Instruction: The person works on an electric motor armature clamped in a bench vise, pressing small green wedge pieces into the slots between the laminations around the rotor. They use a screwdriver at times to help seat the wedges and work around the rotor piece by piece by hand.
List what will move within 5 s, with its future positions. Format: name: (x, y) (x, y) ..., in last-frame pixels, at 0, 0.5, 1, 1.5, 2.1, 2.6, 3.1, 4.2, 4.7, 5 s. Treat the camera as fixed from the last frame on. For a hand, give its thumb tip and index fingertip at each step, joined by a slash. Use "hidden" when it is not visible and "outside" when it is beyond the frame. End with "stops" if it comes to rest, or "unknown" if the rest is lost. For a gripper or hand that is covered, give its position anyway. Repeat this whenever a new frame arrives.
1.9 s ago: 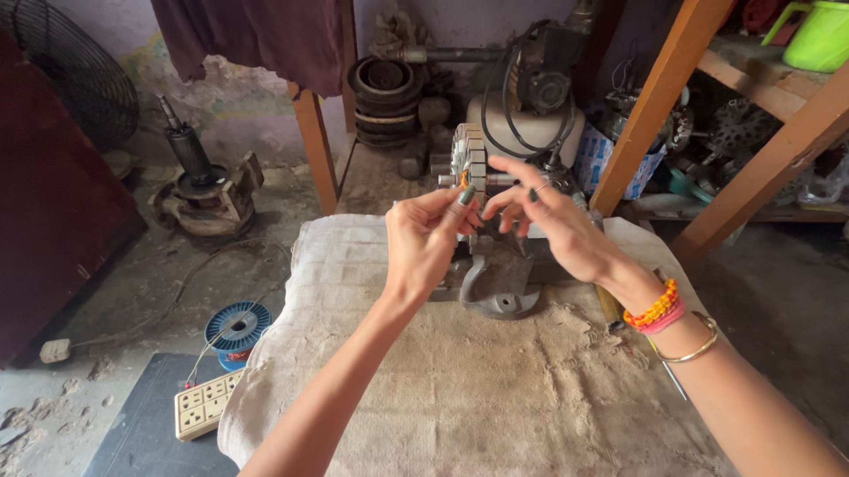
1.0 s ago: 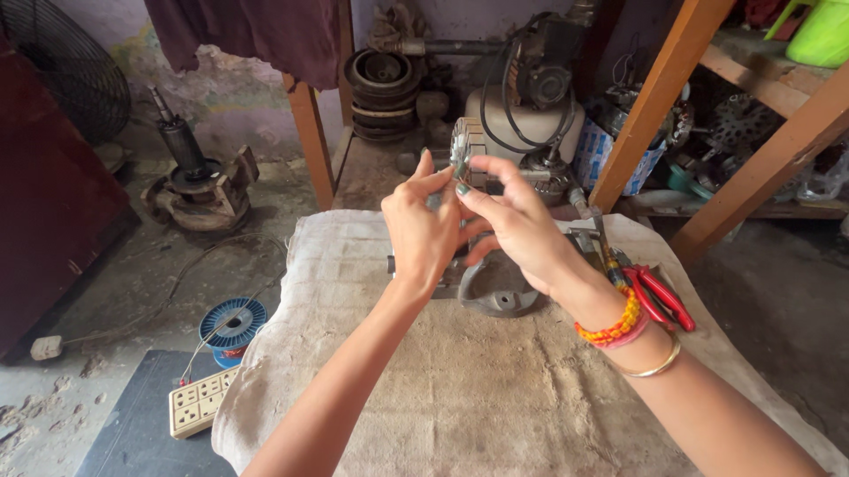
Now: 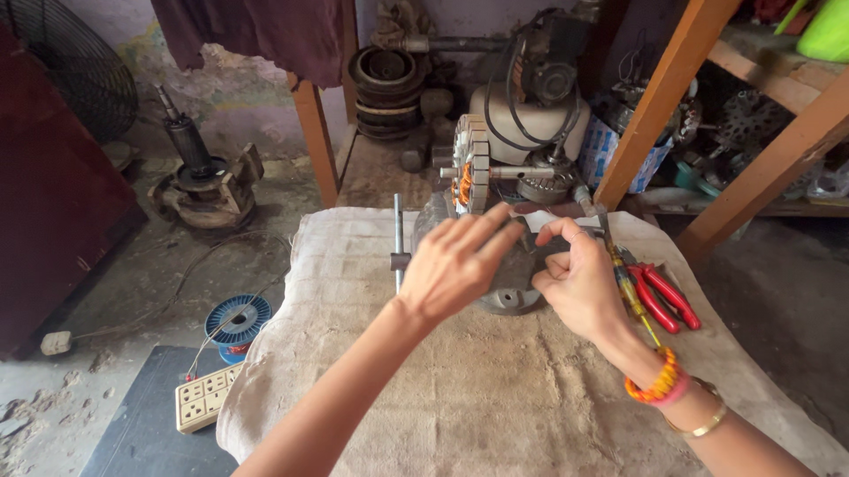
thin copper winding wire: (520, 232) (495, 234) (454, 176) (465, 190) (508, 160) (514, 216) (500, 218) (455, 176) (457, 189) (537, 205)
left hand: (487, 241)/(510, 220) (480, 226)/(493, 214) (419, 185)/(427, 174) (457, 185)/(454, 167) (456, 162)/(450, 150) (467, 229)/(492, 198) (484, 225)/(498, 212) (401, 173)/(418, 185) (440, 172)/(443, 154) (439, 164)/(441, 155)
right hand: (541, 278)/(541, 249) (522, 182)/(493, 145) (516, 176)/(501, 146) (483, 211)/(503, 165) (516, 144)/(536, 125) (546, 255)/(544, 234) (525, 220)/(520, 188) (519, 171)/(504, 148) (457, 216)/(461, 177) (510, 161)/(524, 148)

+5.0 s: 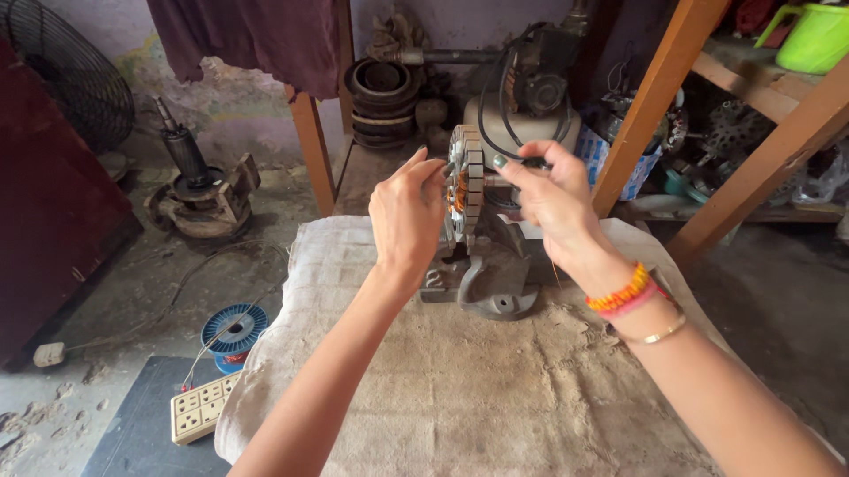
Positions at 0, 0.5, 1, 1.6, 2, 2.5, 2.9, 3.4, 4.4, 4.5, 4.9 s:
thin copper winding wire: (531, 212) (518, 202) (503, 219) (458, 181) (450, 192) (497, 172) (511, 183) (502, 215) (448, 186) (447, 186) (456, 192)
left hand: (434, 173)/(436, 164) (432, 190)/(441, 167) (480, 231)/(492, 213) (420, 188)/(433, 196) (438, 187)/(443, 180) (435, 180)/(430, 169) (435, 182)/(436, 165) (495, 249)/(508, 224) (413, 196)/(424, 189) (417, 193)/(427, 184) (443, 208)/(446, 188)
right hand: (503, 170)/(517, 157) (547, 223)/(550, 201) (534, 228)/(535, 180) (508, 195)/(484, 152) (505, 188)/(501, 153) (504, 156)/(512, 145) (537, 189)/(530, 171) (524, 269)/(518, 235) (512, 189)/(494, 160) (509, 188)/(496, 157) (462, 216)/(471, 179)

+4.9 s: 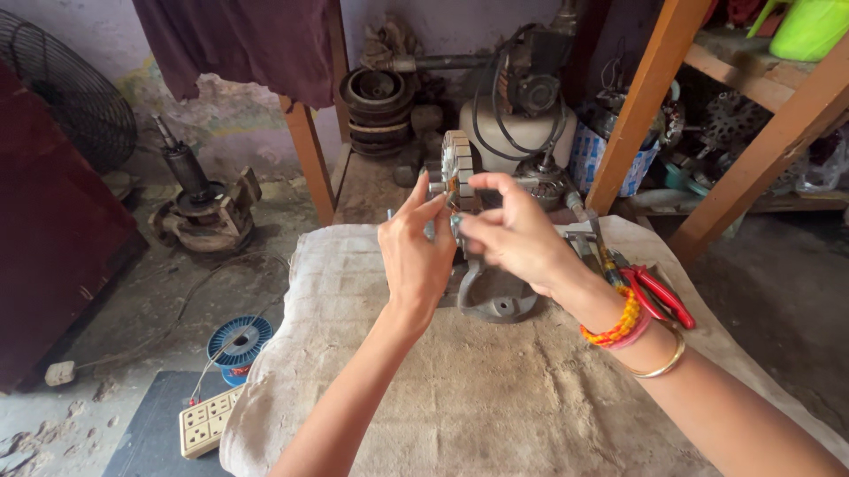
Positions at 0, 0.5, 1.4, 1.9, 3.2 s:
thin copper winding wire: (452, 196) (500, 176) (499, 224) (461, 207) (452, 200)
left hand: (440, 213)/(443, 193) (437, 183)/(439, 169) (493, 239)/(495, 215) (442, 204)/(456, 203) (442, 186)/(438, 174)
right hand: (459, 220)/(467, 183) (496, 166)/(504, 141) (498, 269)/(501, 239) (493, 210)/(474, 166) (465, 200)/(476, 172)

